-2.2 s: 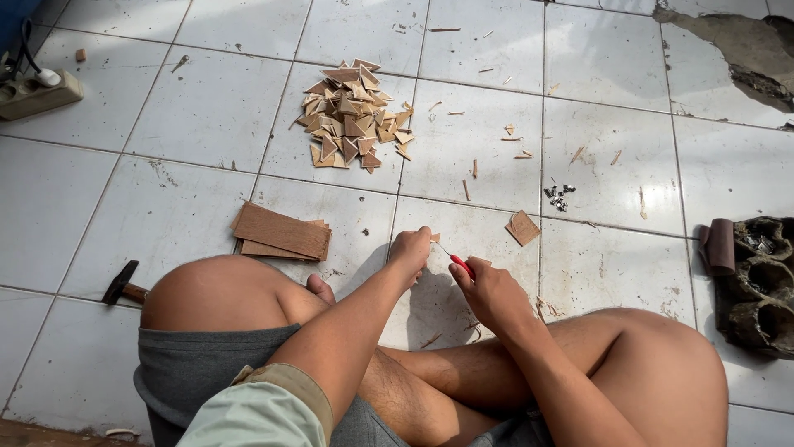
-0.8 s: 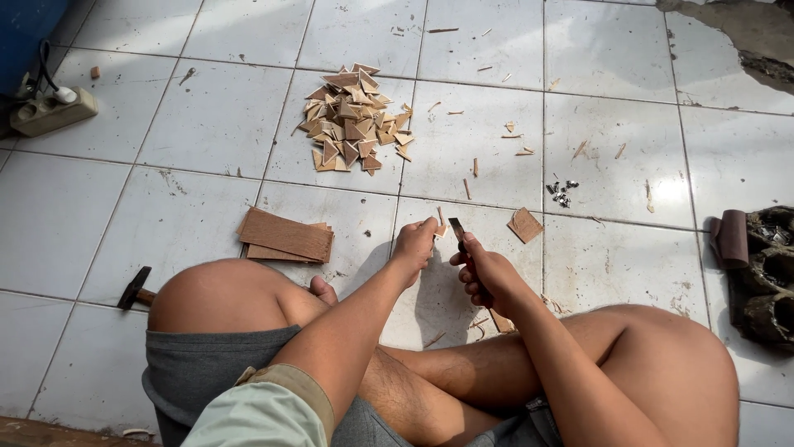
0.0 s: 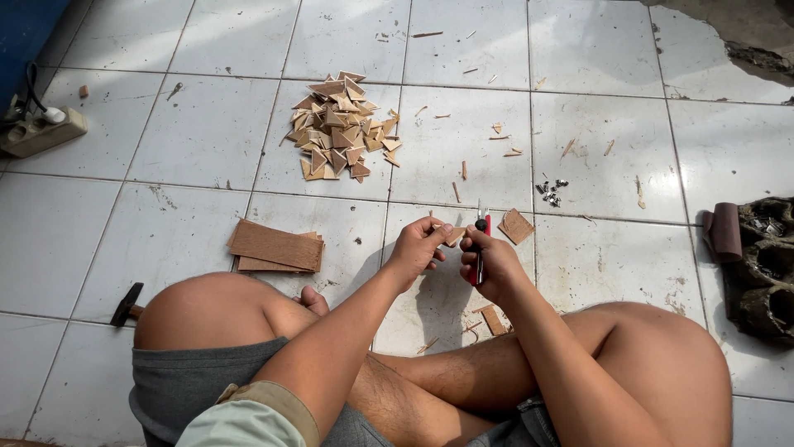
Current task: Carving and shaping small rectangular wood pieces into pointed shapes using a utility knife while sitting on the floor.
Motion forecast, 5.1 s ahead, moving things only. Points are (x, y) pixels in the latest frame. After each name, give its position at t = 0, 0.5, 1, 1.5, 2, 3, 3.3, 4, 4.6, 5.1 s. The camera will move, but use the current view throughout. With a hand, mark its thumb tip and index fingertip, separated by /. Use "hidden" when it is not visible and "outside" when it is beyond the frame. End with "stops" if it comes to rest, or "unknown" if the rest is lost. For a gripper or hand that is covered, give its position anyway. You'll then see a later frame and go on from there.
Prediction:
red utility knife: (481, 233) (478, 226) (479, 229) (472, 226) (457, 239) (503, 230) (513, 222) (476, 238) (461, 257) (441, 271)
small wooden triangle: (454, 235) (450, 240) (451, 241) (437, 237) (436, 231) (377, 193) stops
small wooden triangle: hidden hidden hidden hidden hidden (482, 243) (484, 237) (450, 246) (430, 251) (427, 255)
left hand: (449, 227)/(448, 233) (447, 237)/(447, 240) (450, 237)/(447, 242) (440, 240)/(439, 247) (432, 236)/(436, 239) (480, 297)/(466, 256) (476, 278)/(481, 272) (445, 233)/(450, 260) (421, 257)/(422, 256) (416, 259)/(419, 262)
right hand: (471, 227)/(470, 237) (465, 240)/(461, 249) (467, 238)/(464, 254) (467, 236)/(470, 247) (446, 254)/(452, 263) (485, 246)/(495, 243) (494, 234)/(494, 231) (462, 254)/(461, 255) (456, 261)/(461, 272) (442, 276)/(457, 288)

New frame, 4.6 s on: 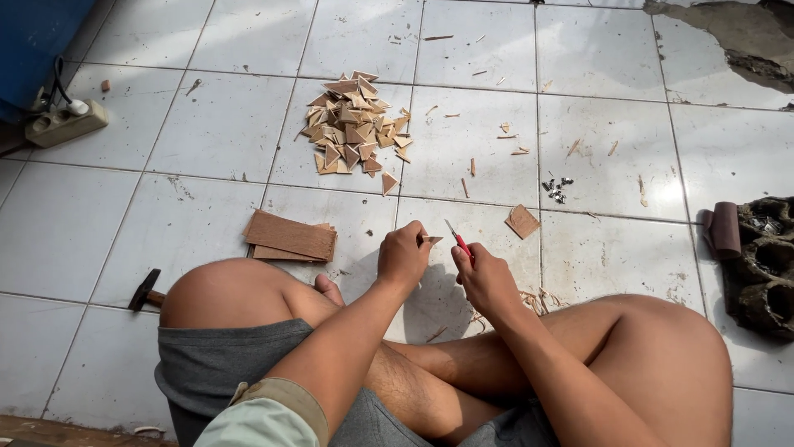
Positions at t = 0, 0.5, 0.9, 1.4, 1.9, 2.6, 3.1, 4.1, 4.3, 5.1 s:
red utility knife: (462, 245) (443, 259) (449, 257) (448, 258) (480, 231) (449, 262) stops
left hand: (423, 245)/(424, 244) (418, 248)/(421, 250) (421, 251)/(420, 254) (422, 250)/(422, 254) (447, 251)/(443, 256) (418, 237)/(417, 247) stops
right hand: (458, 248)/(462, 260) (443, 263)/(458, 276) (450, 260)/(463, 276) (449, 261)/(464, 277) (458, 243)/(461, 251) (448, 265)/(461, 279) (445, 262)/(458, 279) stops

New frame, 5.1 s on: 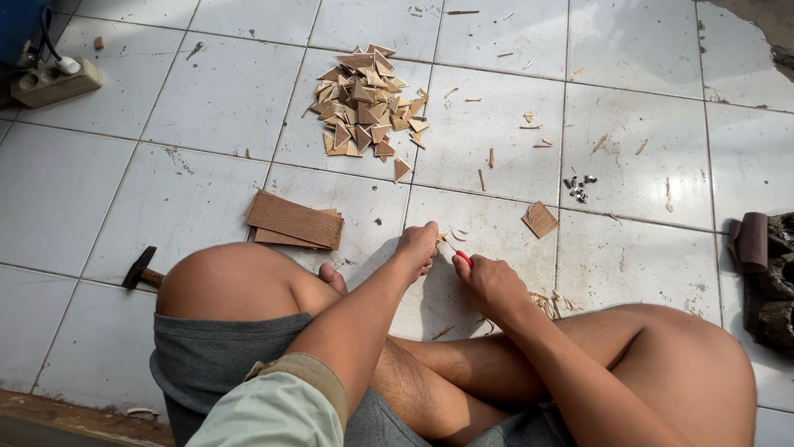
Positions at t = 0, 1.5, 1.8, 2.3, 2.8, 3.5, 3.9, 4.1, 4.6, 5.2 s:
red utility knife: (460, 256) (503, 224) (486, 229) (463, 255) (460, 256) (459, 255) (458, 249) (457, 250) (552, 226) (595, 211)
small wooden triangle: (440, 236) (460, 222) (457, 236) (444, 234) (443, 235) (445, 238) (446, 237) (445, 238) (439, 215) (368, 171)
flat brown wood piece: (538, 220) (538, 220) (538, 220) (538, 220) (538, 220) (538, 220) (538, 220) (538, 220) (539, 227) (566, 201)
left hand: (436, 231)/(431, 243) (467, 231)/(463, 228) (458, 222)/(460, 238) (435, 232)/(439, 242) (434, 230)/(440, 243) (434, 231)/(440, 247) (435, 232)/(442, 246) (436, 232)/(443, 246) (439, 215)/(445, 231) (504, 244)/(478, 208)
right hand: (458, 257)/(471, 278) (477, 231)/(481, 242) (467, 236)/(469, 252) (465, 257)/(472, 280) (463, 257)/(469, 280) (463, 255)/(468, 282) (459, 249)/(469, 276) (459, 252)/(471, 275) (532, 239)/(556, 232) (567, 215)/(572, 221)

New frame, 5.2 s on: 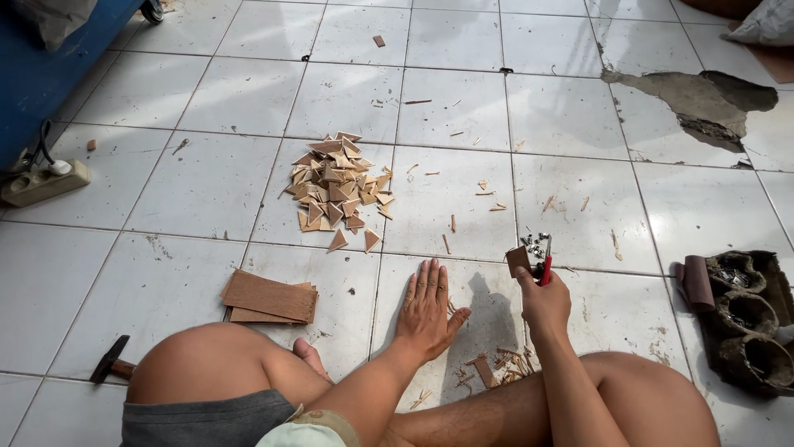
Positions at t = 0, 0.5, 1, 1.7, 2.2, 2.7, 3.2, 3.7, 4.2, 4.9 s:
red utility knife: (546, 267) (484, 278) (468, 276) (438, 279) (446, 309) (486, 304) (467, 284) (447, 286) (455, 311) (473, 298)
flat brown wood piece: (517, 261) (462, 288) (436, 286) (431, 279) (434, 288) (440, 286) (436, 288) (448, 284) (438, 288) (448, 317)
left hand: (467, 304)/(442, 271) (435, 321)/(427, 325) (423, 296)/(427, 284) (425, 285)/(422, 292) (425, 293)/(419, 290) (434, 288)/(430, 284) (420, 303)/(428, 287) (431, 295)/(428, 295) (433, 293)/(424, 293) (442, 308)/(443, 309)
right hand: (522, 273)/(529, 277) (471, 295)/(475, 302) (462, 282)/(458, 295) (436, 285)/(446, 296) (446, 318)/(457, 332) (480, 308)/(475, 327) (462, 289)/(463, 299) (448, 297)/(457, 303) (459, 322)/(471, 333) (453, 312)/(459, 308)

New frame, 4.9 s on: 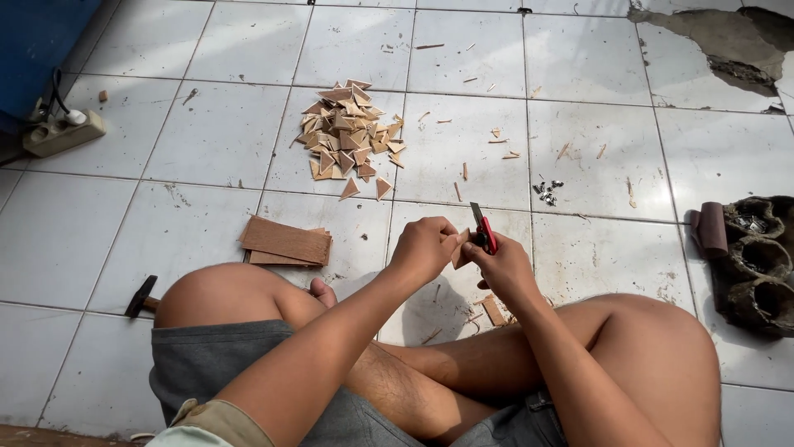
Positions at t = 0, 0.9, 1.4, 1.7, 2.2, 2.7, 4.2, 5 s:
red utility knife: (485, 232) (487, 221) (497, 215) (488, 226) (460, 236) (445, 249) (489, 235) (463, 236)
flat brown wood piece: (460, 248) (459, 229) (476, 219) (466, 231) (427, 228) (427, 229) (451, 228) (429, 226)
brown wooden triangle: hidden hidden (431, 212) (416, 211) (389, 211) stops
left hand: (454, 241)/(455, 243) (451, 221)/(452, 222) (427, 213)/(426, 220) (422, 207)/(410, 207) (420, 227)/(421, 227) (421, 232)/(419, 235) (448, 229)/(445, 222) (427, 231)/(423, 233)
right hand: (465, 245)/(470, 243) (467, 227)/(472, 231) (476, 230)/(482, 233) (471, 230)/(472, 234) (455, 245)/(460, 252) (444, 256)/(458, 270) (478, 227)/(477, 233) (456, 239)/(463, 265)

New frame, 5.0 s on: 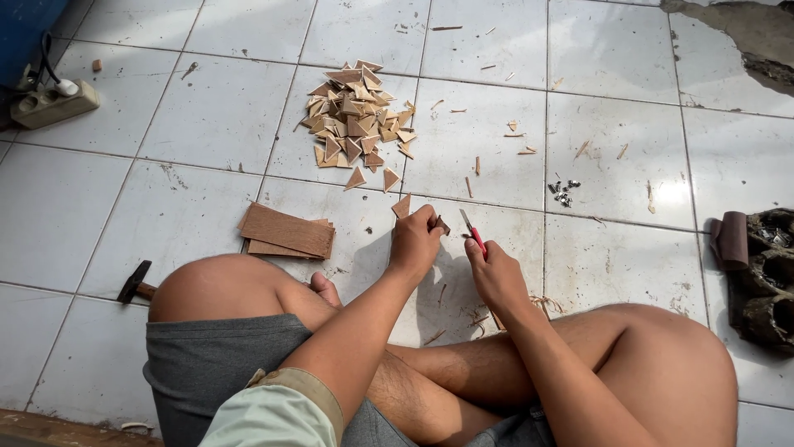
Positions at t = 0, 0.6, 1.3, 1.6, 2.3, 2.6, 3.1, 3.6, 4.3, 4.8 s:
red utility knife: (476, 237) (461, 247) (489, 233) (495, 231) (464, 259) (460, 259) (459, 246) (462, 253) (466, 258) (482, 248)
flat brown wood piece: (442, 225) (440, 229) (454, 234) (455, 257) (439, 235) stops
left hand: (439, 230)/(435, 232) (441, 233)/(436, 235) (454, 235)/(451, 237) (463, 244)/(454, 251) (430, 229)/(435, 242) (428, 230)/(435, 241) (433, 233)/(436, 244) (431, 231)/(437, 244) (431, 232)/(437, 246) (444, 234)/(438, 242)
right hand: (470, 240)/(475, 266) (462, 253)/(472, 275) (478, 235)/(477, 257) (476, 241)/(483, 255) (463, 261)/(478, 283) (459, 262)/(476, 283) (461, 248)/(475, 269) (459, 257)/(477, 277) (464, 261)/(480, 284) (485, 250)/(486, 279)

